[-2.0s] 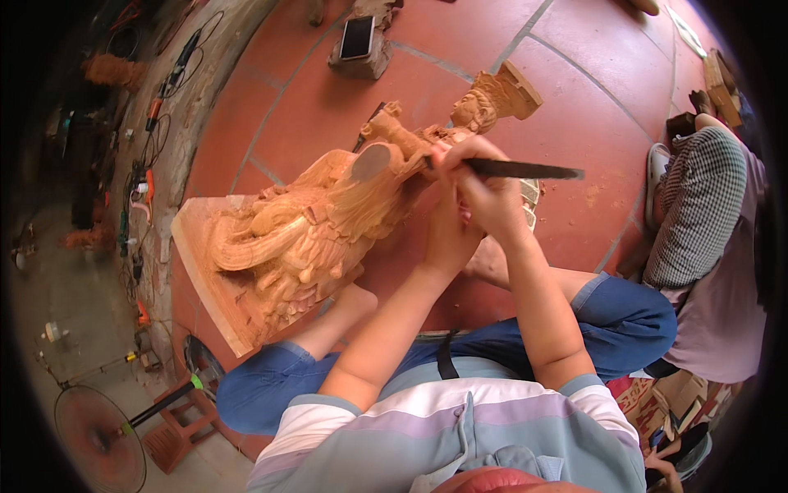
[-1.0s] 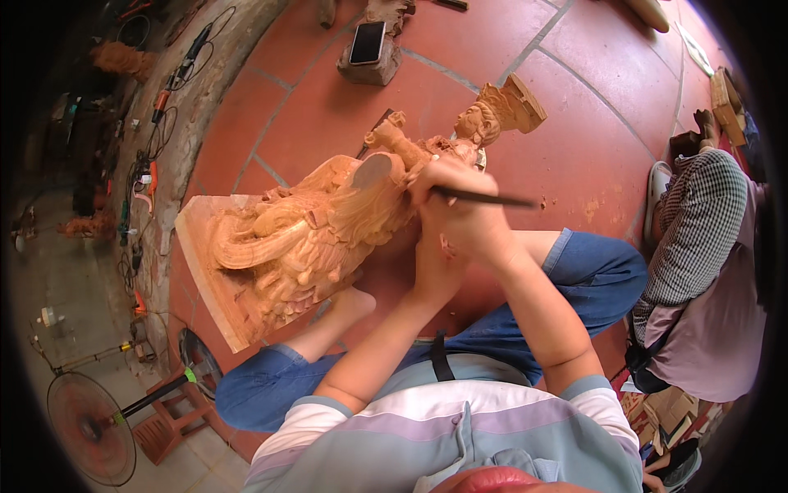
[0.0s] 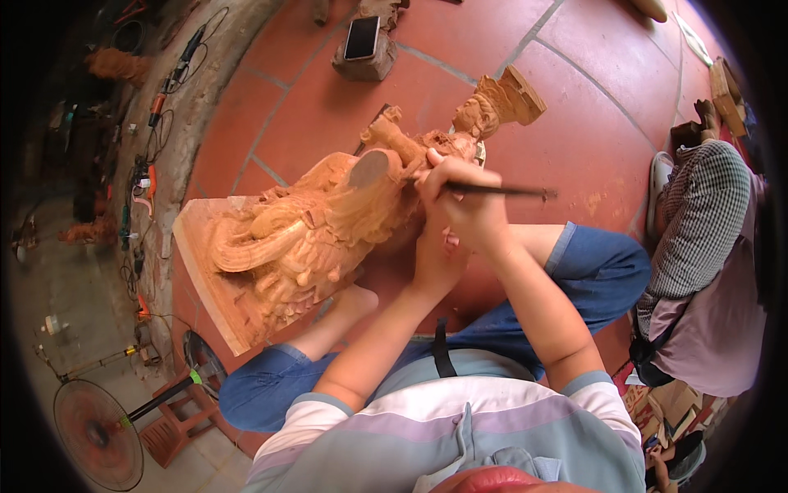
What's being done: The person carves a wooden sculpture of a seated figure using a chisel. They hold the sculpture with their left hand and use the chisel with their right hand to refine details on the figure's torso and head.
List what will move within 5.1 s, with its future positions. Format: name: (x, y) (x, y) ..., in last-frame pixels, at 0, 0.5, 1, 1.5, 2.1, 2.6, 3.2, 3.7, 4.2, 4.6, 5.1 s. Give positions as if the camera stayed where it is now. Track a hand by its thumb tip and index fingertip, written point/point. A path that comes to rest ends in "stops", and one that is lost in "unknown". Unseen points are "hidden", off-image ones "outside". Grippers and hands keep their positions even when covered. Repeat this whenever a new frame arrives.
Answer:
long flat metal chisel: (483, 190) (495, 179) (487, 179) (504, 151) (499, 153) (487, 171) (534, 179) (472, 193) (468, 148) (473, 190) (459, 169)
left hand: (478, 231)/(443, 184) (479, 228)/(434, 176) (464, 229)/(419, 178) (481, 219)/(442, 163) (471, 221)/(437, 171) (474, 224)/(428, 167) (428, 274)/(443, 246) (226, 205)/(222, 167) (230, 200)/(220, 165) stops
right hand: (433, 185)/(435, 191) (444, 177)/(449, 183) (437, 183)/(439, 187) (450, 163)/(451, 159) (447, 161)/(447, 165) (439, 174)/(438, 179) (495, 158)/(506, 152) (427, 176)/(447, 173) (425, 144)/(441, 143) (433, 170)/(446, 172) (422, 155)/(434, 155)

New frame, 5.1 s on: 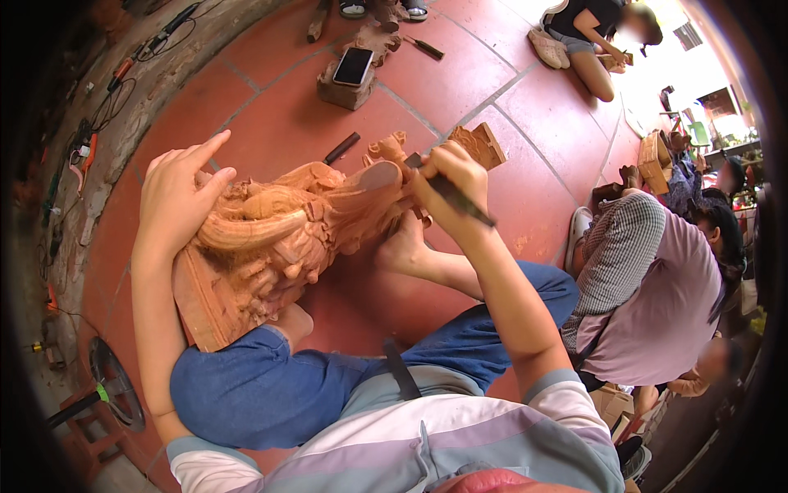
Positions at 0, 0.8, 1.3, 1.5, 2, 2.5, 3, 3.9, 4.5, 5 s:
long flat metal chisel: (451, 192) (441, 200) (467, 187) (479, 192) (469, 163) (471, 157) (476, 181) (469, 196) (463, 208) (423, 224)
right hand: (420, 176)/(433, 178) (414, 182)/(427, 186) (428, 179)/(441, 183) (437, 181)/(447, 183) (428, 163)/(447, 170) (422, 163)/(437, 166) (434, 180)/(447, 181) (427, 179)/(440, 180) (423, 185)/(435, 188) (408, 202)/(419, 198)

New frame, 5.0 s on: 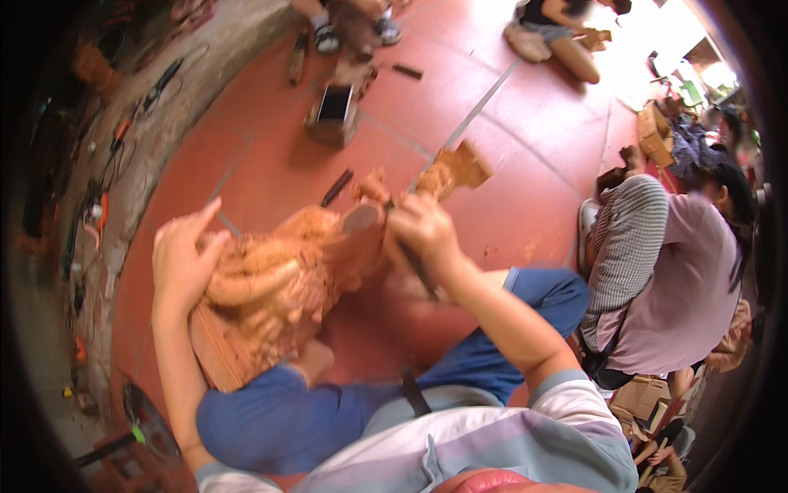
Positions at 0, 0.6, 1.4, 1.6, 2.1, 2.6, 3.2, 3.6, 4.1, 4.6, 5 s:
long flat metal chisel: (412, 255) (398, 249) (387, 231) (382, 224) (383, 222) (389, 231) (393, 232) (385, 211) (387, 219) (401, 219) (393, 228)
left hand: (224, 237)/(217, 203) (223, 238)/(215, 203) (223, 238)/(215, 205) (221, 237)/(215, 204) (224, 239)/(216, 208) (222, 239)/(213, 206) (219, 237)/(212, 203) (210, 228)/(203, 191) (210, 231)/(202, 201) stops
right hand: (395, 236)/(404, 232) (385, 230)/(381, 222) (384, 224)/(372, 212) (386, 222)/(372, 208) (378, 217)/(368, 204) (383, 225)/(377, 217) (385, 223)/(378, 216) (379, 215)/(374, 205) (379, 216)/(372, 202) (383, 211)/(374, 201) (384, 221)/(385, 215)

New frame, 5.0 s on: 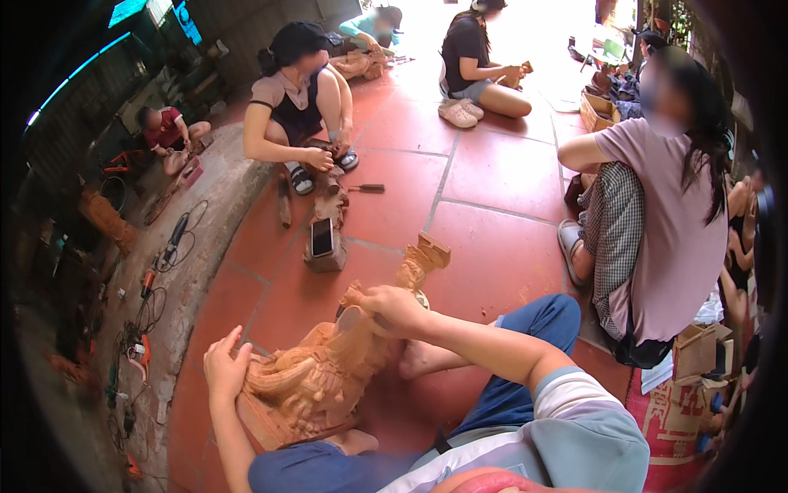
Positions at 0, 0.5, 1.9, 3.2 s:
long flat metal chisel: (378, 319) hidden (440, 305) (331, 274)
right hand: (370, 317)/(369, 312) (368, 314)/(373, 308) (410, 320)/(407, 312) (359, 304)/(350, 299)

